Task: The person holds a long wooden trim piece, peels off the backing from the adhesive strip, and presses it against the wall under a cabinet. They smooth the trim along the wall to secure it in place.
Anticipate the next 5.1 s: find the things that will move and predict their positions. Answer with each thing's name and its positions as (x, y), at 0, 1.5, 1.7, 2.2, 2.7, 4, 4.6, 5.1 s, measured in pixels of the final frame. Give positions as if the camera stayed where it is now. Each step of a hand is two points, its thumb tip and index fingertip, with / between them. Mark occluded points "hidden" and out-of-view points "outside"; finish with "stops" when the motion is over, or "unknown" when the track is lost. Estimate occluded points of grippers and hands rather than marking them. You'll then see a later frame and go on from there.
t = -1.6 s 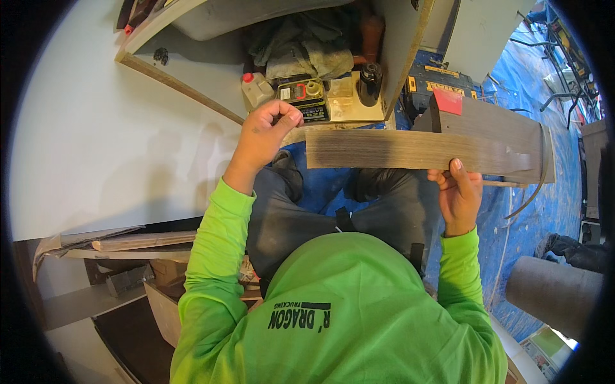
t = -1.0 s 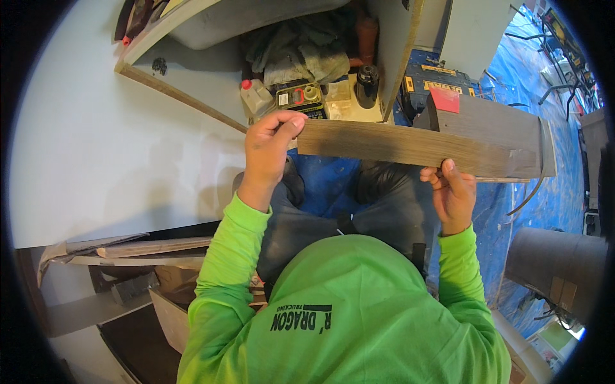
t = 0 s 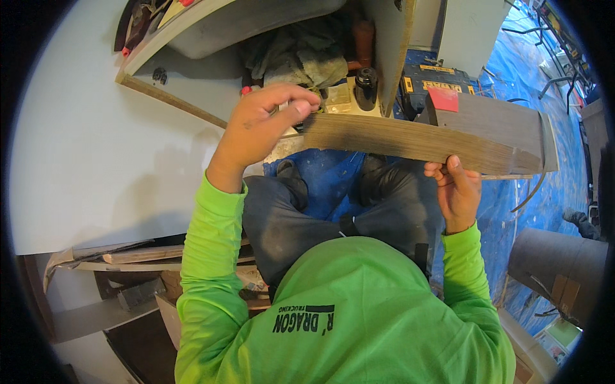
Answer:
long wood-grain veneer trim strip: (430, 144) (430, 154) (429, 154) (431, 154) (429, 157) (427, 149) (445, 180) (405, 176)
left hand: (310, 110)/(318, 102) (314, 111)/(315, 115) (273, 89)/(281, 105) (367, 140)/(365, 131) (368, 141)/(366, 135) (462, 320)/(399, 308) (466, 281)/(435, 275) (401, 167)/(407, 153)
right hand: (457, 158)/(445, 147) (455, 163)/(446, 151) (455, 163)/(446, 153) (454, 164)/(444, 154) (449, 166)/(439, 158) (454, 162)/(446, 155) (431, 193)/(423, 183) (424, 175)/(415, 167)

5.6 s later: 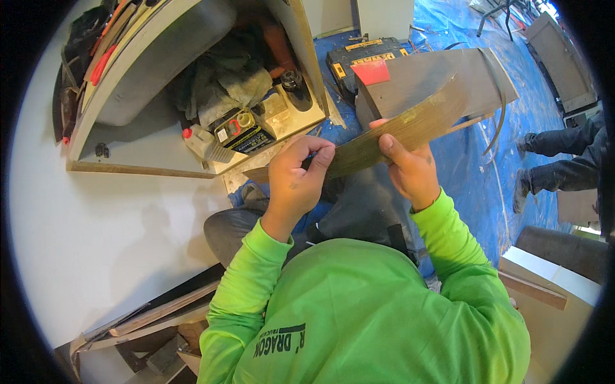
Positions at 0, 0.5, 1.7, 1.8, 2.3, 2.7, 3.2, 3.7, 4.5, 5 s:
long wood-grain veneer trim strip: (357, 154) (360, 162) (359, 105) (355, 103) (344, 101) (344, 95) (340, 74) (326, 80) (320, 85) (309, 95)
left hand: (327, 148)/(326, 148) (331, 140)/(333, 141) (340, 115)/(330, 102) (335, 109)/(323, 102) (322, 85)/(313, 96) (322, 116)/(309, 103) (326, 85)/(299, 102) (311, 86)/(294, 101) (295, 111)/(282, 111) (292, 86)/(285, 106)
right hand: (386, 136)/(375, 123) (356, 165)/(351, 140) (390, 53)/(361, 46) (381, 52)/(355, 44) (361, 61)/(341, 48) (364, 49)/(340, 41) (348, 62)/(329, 53) (332, 56)/(308, 46) (322, 62)/(298, 53) (309, 87)/(292, 70)

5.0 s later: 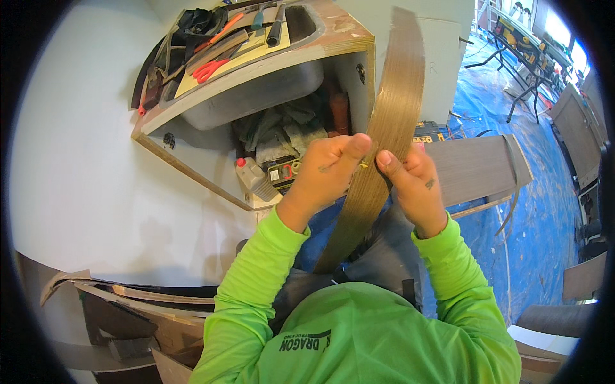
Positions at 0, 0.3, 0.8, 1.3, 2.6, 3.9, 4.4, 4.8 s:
long wood-grain veneer trim strip: (380, 158) (380, 156) (373, 161) (372, 160) (389, 175) (460, 208) (474, 211) (450, 186)
left hand: (371, 150)/(360, 162) (367, 176)/(358, 159) (363, 151)/(352, 157) (350, 179)/(349, 155) (348, 174)/(347, 174) (294, 184)/(296, 204) (329, 209)/(331, 199) (330, 183)/(327, 194)
right hand: (383, 153)/(373, 140) (384, 154)/(371, 145) (374, 160)/(362, 145) (376, 156)/(363, 147) (412, 146)/(402, 135) (478, 152)/(473, 164) (496, 157)/(495, 168) (474, 149)/(458, 159)

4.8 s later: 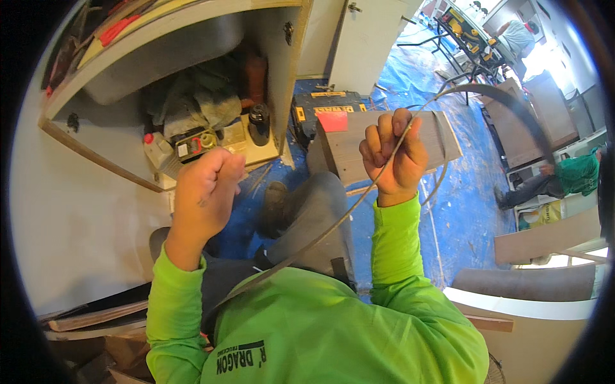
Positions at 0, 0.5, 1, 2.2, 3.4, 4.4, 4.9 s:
long wood-grain veneer trim strip: (389, 161) (324, 127) (316, 112) (302, 121) (289, 129) (287, 140) (295, 139)
left hand: (240, 159)/(238, 172) (312, 132)/(315, 97) (307, 94)/(288, 107) (311, 112)/(301, 78) (291, 115)/(280, 92) (279, 99)/(262, 113) (247, 56)/(246, 84)
right hand: (422, 122)/(401, 131) (347, 107)/(322, 90) (320, 110)/(300, 94) (328, 99)/(293, 92) (307, 116)/(279, 103) (304, 124)/(278, 117) (311, 124)/(290, 119)

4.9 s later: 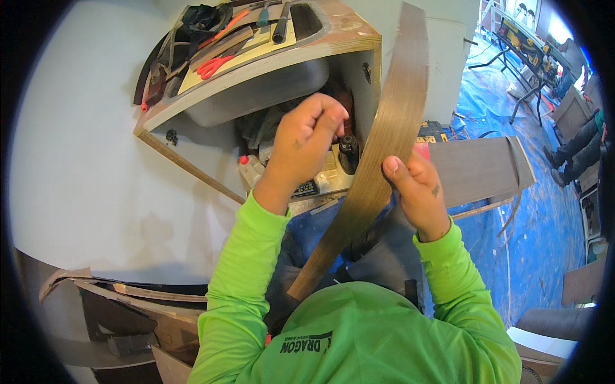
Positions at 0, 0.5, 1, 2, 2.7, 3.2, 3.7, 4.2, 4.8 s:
long wood-grain veneer trim strip: (380, 168) (379, 165) (375, 164) (383, 161) (386, 165) (381, 167) (384, 164) (379, 158) (376, 153)
left hand: (340, 103)/(340, 124) (349, 132)/(347, 135) (364, 137)/(354, 138) (356, 137)/(348, 137) (339, 125)/(334, 134) (344, 124)/(337, 136) (344, 156)/(338, 160) (365, 160)/(367, 116) (365, 123)/(358, 135)
right hand: (391, 156)/(376, 152) (384, 164)/(370, 154) (382, 163)/(367, 151) (391, 162)/(377, 149) (392, 167)/(378, 153) (383, 176)/(371, 167) (388, 171)/(376, 162) (375, 186)/(359, 172) (367, 189)/(357, 179)

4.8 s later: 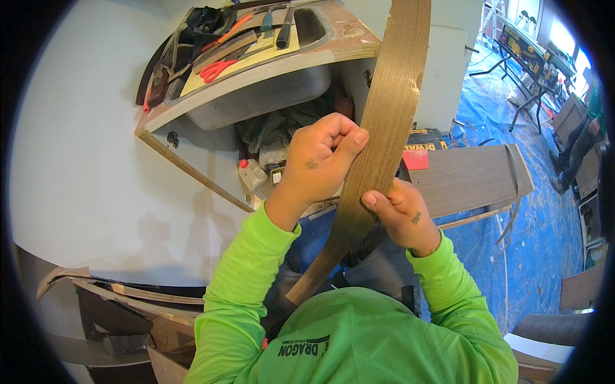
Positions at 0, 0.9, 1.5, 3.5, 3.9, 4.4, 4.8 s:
long wood-grain veneer trim strip: (376, 161) (370, 165) (371, 165) (387, 173) (387, 165) (388, 161) (397, 155)
left hand: (366, 132)/(359, 143) (355, 151)/(353, 150) (354, 161)/(351, 158) (368, 157)/(361, 155) (365, 137)/(362, 139) (355, 109)/(351, 125) (342, 167)/(334, 176)
right hand: (367, 196)/(356, 186) (366, 196)/(352, 188) (367, 193)/(354, 186) (390, 182)/(375, 171) (382, 188)/(368, 179) (384, 185)/(373, 179) (387, 186)/(377, 178)

